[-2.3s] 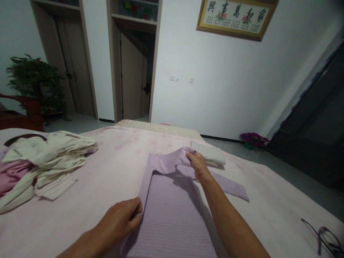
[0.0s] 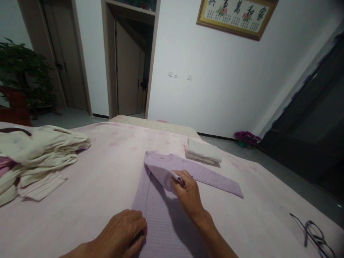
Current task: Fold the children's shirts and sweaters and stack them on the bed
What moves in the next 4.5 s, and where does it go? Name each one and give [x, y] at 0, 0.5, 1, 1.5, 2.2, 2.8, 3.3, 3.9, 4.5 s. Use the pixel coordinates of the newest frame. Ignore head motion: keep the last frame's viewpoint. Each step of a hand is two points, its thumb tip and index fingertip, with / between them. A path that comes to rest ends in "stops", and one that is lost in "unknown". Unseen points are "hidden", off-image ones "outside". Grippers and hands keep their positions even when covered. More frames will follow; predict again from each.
lilac ribbed long-sleeve shirt: [164, 197] [166, 187] [166, 181] [165, 179] [166, 190] [166, 193] [167, 195] [166, 197] [171, 194]
left hand: [141, 235]/[141, 241] [145, 176]/[142, 188] [151, 156]/[148, 156] unknown
right hand: [173, 181]/[167, 174] [157, 212]/[146, 204] [164, 204]/[151, 191] [172, 196]/[159, 185] [136, 232]/[141, 222] [126, 246]/[124, 225] outside/[123, 250] [232, 183]/[238, 183] [193, 161]/[190, 156]

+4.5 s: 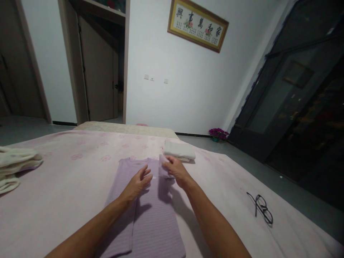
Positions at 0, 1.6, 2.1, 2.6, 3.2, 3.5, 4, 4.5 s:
lilac ribbed long-sleeve shirt: [148, 199] [139, 206] [135, 202] [133, 203] [133, 200] [134, 201] [134, 204] [133, 204]
left hand: [150, 172]/[151, 166] [141, 195]/[147, 189] [153, 243]/[161, 234] outside/[148, 257] [141, 226]/[145, 230] [150, 232]/[148, 237] [158, 256]/outside outside
right hand: [165, 162]/[163, 158] [156, 184]/[151, 180] [153, 165]/[151, 158] [152, 164]/[151, 160] [153, 161]/[152, 160] [154, 161]/[154, 161] [150, 172]/[152, 163] [138, 209]/[138, 200]

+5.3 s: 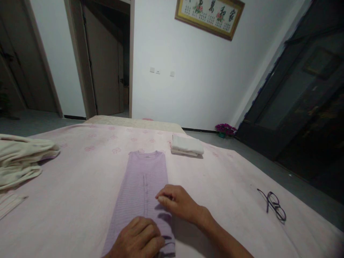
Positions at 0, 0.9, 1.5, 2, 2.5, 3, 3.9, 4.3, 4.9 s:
right hand: [160, 198]/[157, 198] [164, 155]/[161, 152] [144, 169]/[149, 159] [140, 203]/[142, 183] [140, 217]/[142, 193] [143, 216]/[142, 197] [170, 197]/[161, 195] [170, 205]/[160, 196] [161, 206]/[156, 194]

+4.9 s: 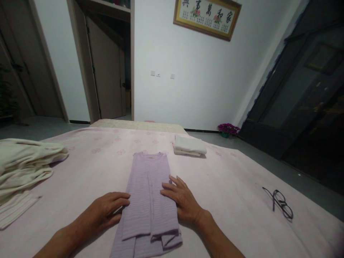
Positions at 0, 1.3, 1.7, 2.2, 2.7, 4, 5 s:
lilac ribbed long-sleeve shirt: [150, 193] [148, 179] [147, 179] [148, 179] [148, 179] [147, 182] [146, 173]
left hand: [123, 212]/[131, 205] [130, 182]/[131, 180] [130, 176]/[129, 170] [128, 180]/[128, 168] [138, 195]/[141, 178] [127, 190]/[132, 181] [145, 179]/[147, 167]
right hand: [167, 205]/[161, 193] [170, 181]/[170, 172] [168, 178]/[171, 168] [173, 178]/[172, 167] [159, 192]/[160, 175] [168, 188]/[165, 181] [151, 170]/[152, 160]

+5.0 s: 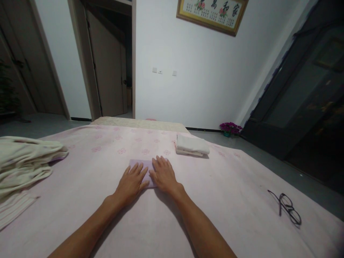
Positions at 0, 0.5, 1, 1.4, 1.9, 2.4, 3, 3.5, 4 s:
lilac ribbed long-sleeve shirt: [147, 173] [147, 173] [152, 175] [155, 178] [192, 133] [193, 139] [194, 140] stops
left hand: [147, 180]/[148, 167] [129, 187]/[140, 174] [137, 188]/[144, 178] [146, 197]/[153, 189] [140, 181]/[144, 178] [140, 183]/[145, 184] stops
right hand: [152, 171]/[154, 160] [158, 174]/[159, 165] [167, 189]/[158, 197] [162, 179]/[163, 176] [196, 136]/[198, 134] [193, 140]/[196, 138] [194, 145]/[194, 142] [185, 139]/[186, 135] [181, 150]/[178, 145]

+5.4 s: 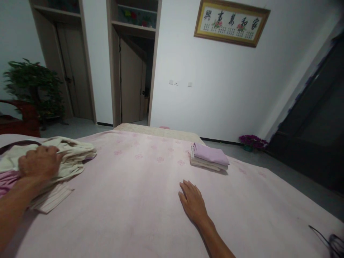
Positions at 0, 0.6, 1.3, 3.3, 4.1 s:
cream patterned shirt with purple collar: [58, 155] [157, 191] [157, 190] [165, 198] [170, 199]
left hand: [62, 152]/[55, 152] [146, 168]/[148, 168] [138, 178]/[139, 177] [140, 185]/[139, 187] [140, 186]/[139, 186]
right hand: [182, 193]/[180, 184] [193, 185]/[187, 182] [180, 197]/[177, 193] [194, 194]/[194, 195] [204, 184]/[201, 188]

